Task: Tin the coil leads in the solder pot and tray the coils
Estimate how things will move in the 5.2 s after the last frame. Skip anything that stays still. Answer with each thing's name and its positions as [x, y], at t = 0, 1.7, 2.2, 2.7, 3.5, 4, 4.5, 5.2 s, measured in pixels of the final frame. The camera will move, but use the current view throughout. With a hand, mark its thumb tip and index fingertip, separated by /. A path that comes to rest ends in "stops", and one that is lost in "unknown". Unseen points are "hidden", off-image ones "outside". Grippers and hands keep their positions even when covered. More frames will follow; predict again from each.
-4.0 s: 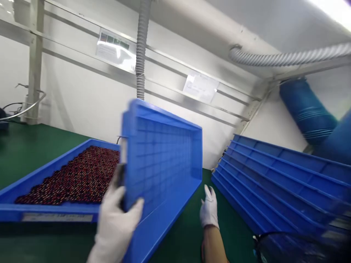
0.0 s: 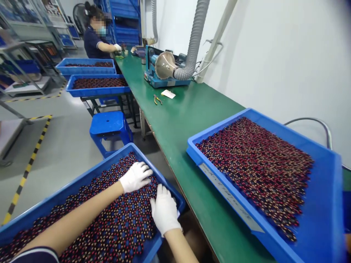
handful of ring coils: hidden hidden hidden hidden hidden [117, 168] [105, 203] [111, 204]
left hand: [149, 180]/[151, 172] [141, 172]/[143, 166] [140, 170]/[140, 166] [124, 173]/[126, 173] [134, 170]/[134, 169] [123, 171]/[123, 166] [106, 204]/[105, 195] [107, 206]/[109, 197]

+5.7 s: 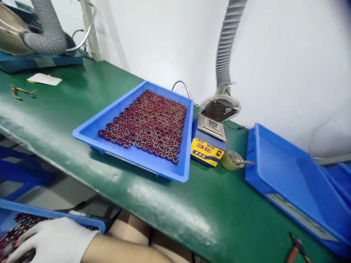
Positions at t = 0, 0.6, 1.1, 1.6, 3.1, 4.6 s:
handful of ring coils: [83, 260] [190, 216] [206, 193] [205, 200] hidden hidden
handful of ring coils: hidden [201, 205] [212, 205] [214, 208] hidden hidden

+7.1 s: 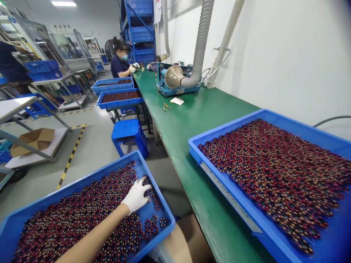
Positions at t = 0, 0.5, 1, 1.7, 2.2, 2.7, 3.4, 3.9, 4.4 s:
handful of ring coils: hidden hidden hidden hidden [150, 190] [143, 186] [132, 186] [167, 214] outside
handful of ring coils: hidden hidden hidden hidden hidden hidden [152, 200] [149, 205] outside
left hand: [149, 196]/[150, 186] [150, 198]/[151, 190] [151, 197]/[151, 190] [152, 192]/[152, 189] [153, 193]/[151, 191] [149, 186]/[148, 185] [129, 187]/[131, 181] unknown

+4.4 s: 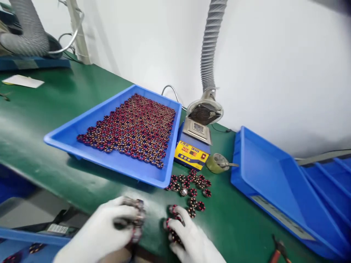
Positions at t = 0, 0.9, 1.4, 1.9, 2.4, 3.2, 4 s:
handful of ring coils: [133, 218] [177, 190] [169, 200] hidden hidden hidden hidden
handful of ring coils: [173, 224] [205, 230] [206, 226] hidden hidden hidden hidden
left hand: [128, 226]/[133, 225] [167, 198]/[180, 193] [155, 221]/[155, 192] [176, 211]/[179, 191] outside/[29, 255] outside outside
right hand: [178, 241]/[166, 224] [197, 197]/[191, 189] [202, 198]/[201, 191] [192, 214]/[210, 192] outside [18, 256]/[15, 260] outside

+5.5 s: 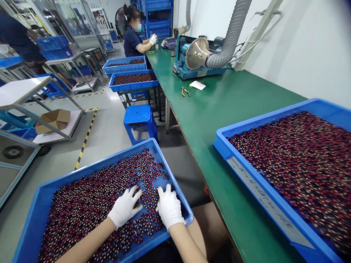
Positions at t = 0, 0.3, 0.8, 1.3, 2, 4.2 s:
handful of ring coils: hidden hidden [133, 189] [160, 182] outside hidden
handful of ring coils: hidden hidden [160, 197] [195, 212] outside hidden
left hand: [140, 203]/[142, 191] [143, 200]/[144, 190] [138, 188]/[137, 185] [162, 177]/[160, 167] outside [139, 178]/[137, 169]
right hand: [163, 202]/[159, 189] [162, 205]/[159, 188] [163, 201]/[158, 189] [192, 225]/[190, 199] outside unknown

